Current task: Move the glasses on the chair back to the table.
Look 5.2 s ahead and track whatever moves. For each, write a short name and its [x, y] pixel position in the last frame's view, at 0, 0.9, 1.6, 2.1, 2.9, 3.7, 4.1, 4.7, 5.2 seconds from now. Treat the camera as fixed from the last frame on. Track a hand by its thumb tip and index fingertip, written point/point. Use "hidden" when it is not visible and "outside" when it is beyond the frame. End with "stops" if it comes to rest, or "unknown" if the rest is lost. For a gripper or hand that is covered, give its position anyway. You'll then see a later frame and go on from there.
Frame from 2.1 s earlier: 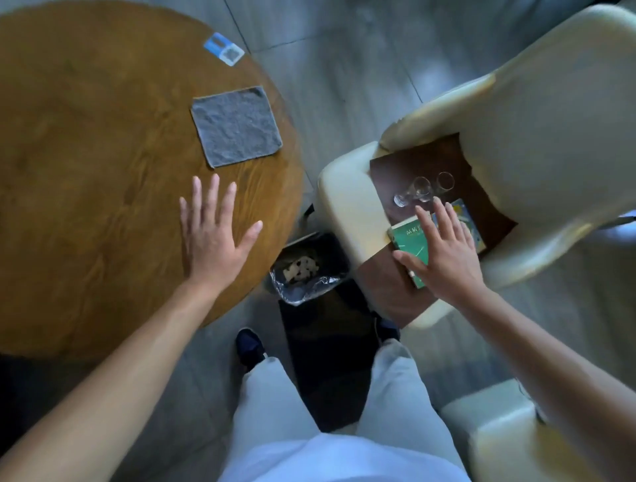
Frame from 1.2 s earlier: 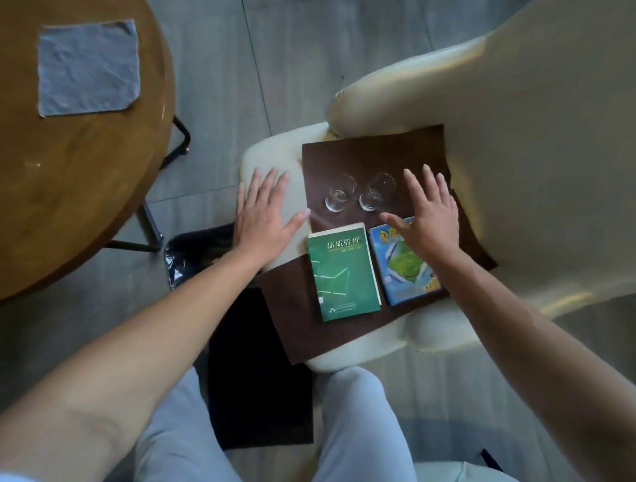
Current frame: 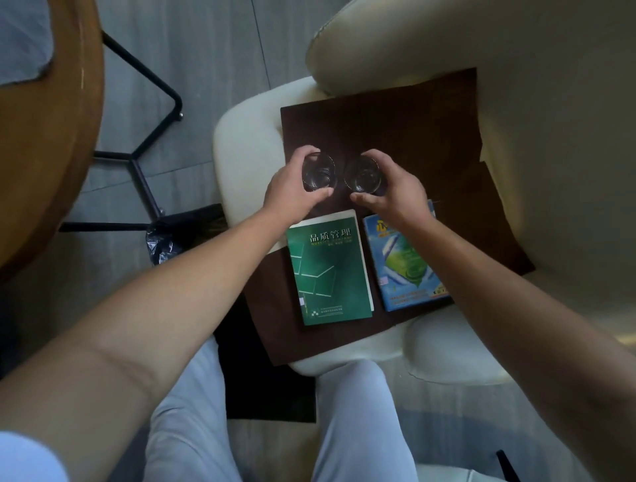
clear drinking glass: [319, 172] [45, 245] outside outside outside outside outside outside outside
clear drinking glass: [365, 176] [111, 209] outside outside outside outside outside outside outside
left hand: [333, 192]/[317, 153] outside outside outside outside outside outside outside outside
right hand: [351, 196]/[363, 155] [55, 229]/[87, 178] outside outside outside outside outside outside outside

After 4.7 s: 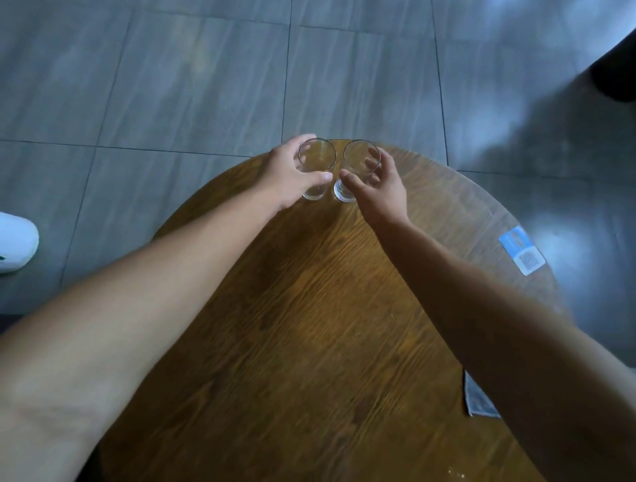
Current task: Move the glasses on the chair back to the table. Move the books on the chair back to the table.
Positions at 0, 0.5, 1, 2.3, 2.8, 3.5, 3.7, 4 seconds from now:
left hand: [328, 179]/[310, 139] [323, 187]/[295, 128] [342, 259]/[314, 226] outside outside outside outside outside
right hand: [340, 172]/[371, 149] [338, 187]/[388, 151] [425, 247]/[425, 237] outside outside outside outside outside

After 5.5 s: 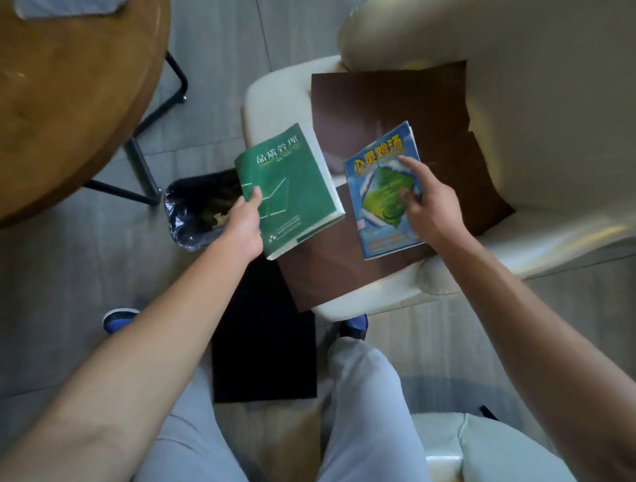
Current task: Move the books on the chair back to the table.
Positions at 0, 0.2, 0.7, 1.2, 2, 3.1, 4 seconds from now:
green book: [289, 192] [236, 170] [2, 116] outside outside outside outside
blue book with green leaf picture: [387, 192] [348, 166] [151, 91] outside outside outside outside
left hand: [259, 187]/[264, 189] [206, 171]/[218, 172] outside/[13, 144] outside outside outside outside
right hand: [404, 192]/[401, 158] [365, 166]/[362, 125] [153, 87]/[122, 38] outside outside outside outside

